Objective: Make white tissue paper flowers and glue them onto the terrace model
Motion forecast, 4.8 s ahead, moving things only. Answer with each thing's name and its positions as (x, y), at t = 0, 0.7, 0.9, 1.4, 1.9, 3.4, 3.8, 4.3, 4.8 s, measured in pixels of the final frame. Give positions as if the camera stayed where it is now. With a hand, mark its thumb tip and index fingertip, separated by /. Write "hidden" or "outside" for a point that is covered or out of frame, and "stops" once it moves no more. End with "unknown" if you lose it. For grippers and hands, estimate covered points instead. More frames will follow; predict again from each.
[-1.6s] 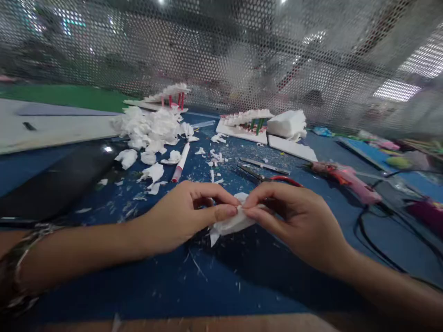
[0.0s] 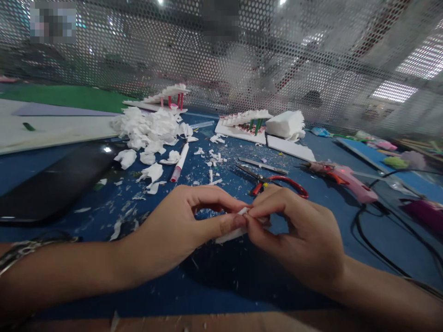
white tissue paper flower: (234, 230) (229, 221) (235, 209) (240, 218) (244, 216) (239, 231) (242, 223) (236, 230) (237, 228)
left hand: (244, 221)/(254, 216) (233, 208)/(238, 208) (232, 199)/(236, 197) (239, 202)/(243, 202) (233, 204)/(235, 207) (236, 215)/(242, 216) (236, 212)/(244, 209) (238, 213)/(241, 211) (237, 214)/(242, 216)
right hand: (247, 212)/(254, 226) (241, 224)/(234, 223) (241, 214)/(248, 181) (224, 219)/(233, 227) (241, 225)/(245, 235) (240, 210)/(241, 218) (241, 206)/(244, 213) (242, 212)/(246, 218) (246, 211)/(247, 221)

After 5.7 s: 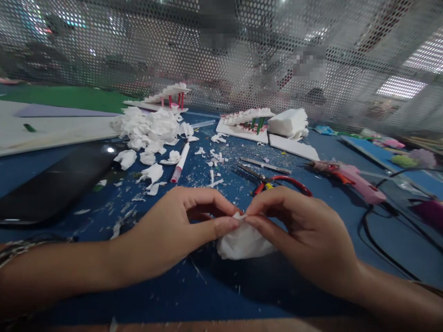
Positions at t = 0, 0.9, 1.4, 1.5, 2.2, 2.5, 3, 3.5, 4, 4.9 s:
white tissue paper flower: (244, 239) (236, 231) (239, 228) (236, 231) (240, 237) (244, 235) (243, 228) (240, 234) (246, 236) (239, 226)
left hand: (241, 225)/(244, 227) (235, 211)/(238, 214) (235, 210)/(236, 212) (237, 210)/(238, 214) (239, 218)/(239, 224) (239, 218)/(242, 227) (234, 214)/(242, 219) (232, 217)/(236, 219) (237, 226)/(244, 227) (233, 209)/(235, 218)
right hand: (247, 214)/(247, 220) (248, 220)/(232, 212) (240, 224)/(233, 212) (242, 222)/(231, 219) (248, 222)/(243, 227) (246, 215)/(244, 222) (246, 213)/(248, 218) (243, 218)/(246, 225) (246, 222)/(247, 231) (239, 230)/(239, 214)

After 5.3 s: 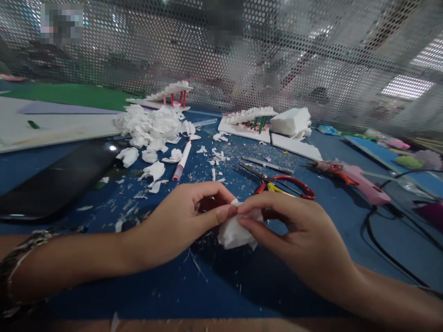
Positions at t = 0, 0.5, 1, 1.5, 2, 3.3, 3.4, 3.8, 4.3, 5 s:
white tissue paper flower: (238, 229) (238, 233) (240, 236) (239, 234) (237, 227) (262, 247) (261, 249) (249, 245) (246, 238) (241, 228)
left hand: (238, 211)/(239, 217) (238, 213)/(246, 219) (237, 219)/(244, 226) (239, 221)/(247, 225) (236, 213)/(248, 222) (239, 241)/(258, 255) (238, 243)/(248, 263) (248, 234)/(231, 257) (238, 228)/(225, 257) (241, 239)/(233, 251)
right hand: (242, 217)/(238, 214) (251, 219)/(239, 215) (244, 215)/(243, 220) (243, 212)/(250, 222) (247, 214)/(251, 222) (254, 227)/(243, 229) (255, 228)/(243, 232) (262, 248)/(249, 242) (264, 261)/(241, 241) (254, 268)/(241, 251)

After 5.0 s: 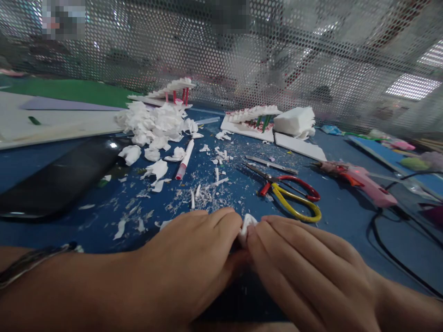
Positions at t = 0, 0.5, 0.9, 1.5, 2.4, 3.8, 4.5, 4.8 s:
white tissue paper flower: (246, 230) (245, 239) (244, 255) (247, 246) (243, 240) (246, 231) (247, 237) (247, 239)
left hand: (247, 241)/(238, 252) (230, 237)/(232, 251) (222, 251)/(229, 267) (239, 233)/(237, 241) (241, 213)/(242, 229) (243, 218)/(252, 229) (240, 220)/(246, 228) (239, 217)/(242, 223)
right hand: (262, 273)/(248, 254) (255, 232)/(256, 237) (250, 234)/(256, 242) (250, 227)/(254, 234) (251, 225)/(246, 221) (250, 217)/(254, 224) (253, 226)/(255, 230) (254, 227)/(257, 238)

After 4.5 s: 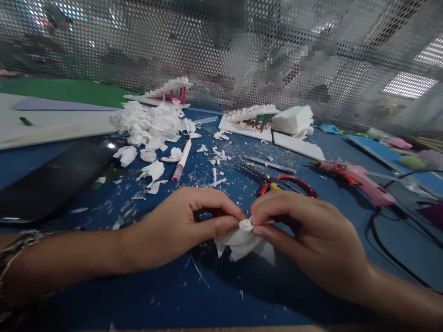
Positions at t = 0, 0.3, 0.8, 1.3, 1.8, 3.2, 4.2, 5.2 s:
white tissue paper flower: (244, 240) (245, 242) (250, 248) (247, 241) (240, 223) (244, 239) (249, 233) (245, 237)
left hand: (238, 222)/(244, 230) (237, 219)/(240, 225) (243, 230)/(250, 230) (241, 225)/(249, 228) (240, 210)/(239, 218) (244, 221)/(241, 230) (244, 216)/(251, 221) (243, 225)/(246, 232)
right hand: (251, 229)/(253, 233) (251, 230)/(254, 241) (247, 231)/(255, 238) (249, 221)/(254, 229) (255, 218)/(248, 220) (252, 224)/(248, 226) (252, 220)/(243, 220) (248, 221)/(253, 227)

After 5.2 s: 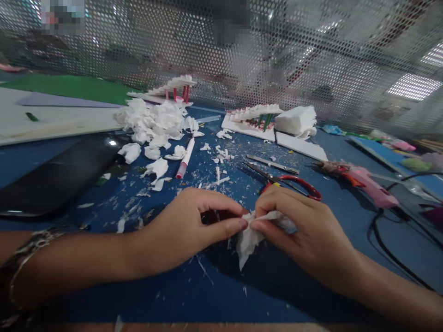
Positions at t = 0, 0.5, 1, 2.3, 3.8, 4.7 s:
white tissue paper flower: (250, 235) (250, 233) (250, 225) (251, 238) (251, 233) (246, 228)
left hand: (247, 223)/(250, 230) (247, 228)/(253, 227) (237, 212)/(250, 221) (245, 224)/(247, 231) (248, 225)/(258, 226) (245, 216)/(247, 222)
right hand: (253, 219)/(258, 225) (250, 222)/(260, 231) (259, 222)/(258, 225) (259, 253)/(265, 256) (253, 223)/(258, 226) (255, 227)/(245, 218)

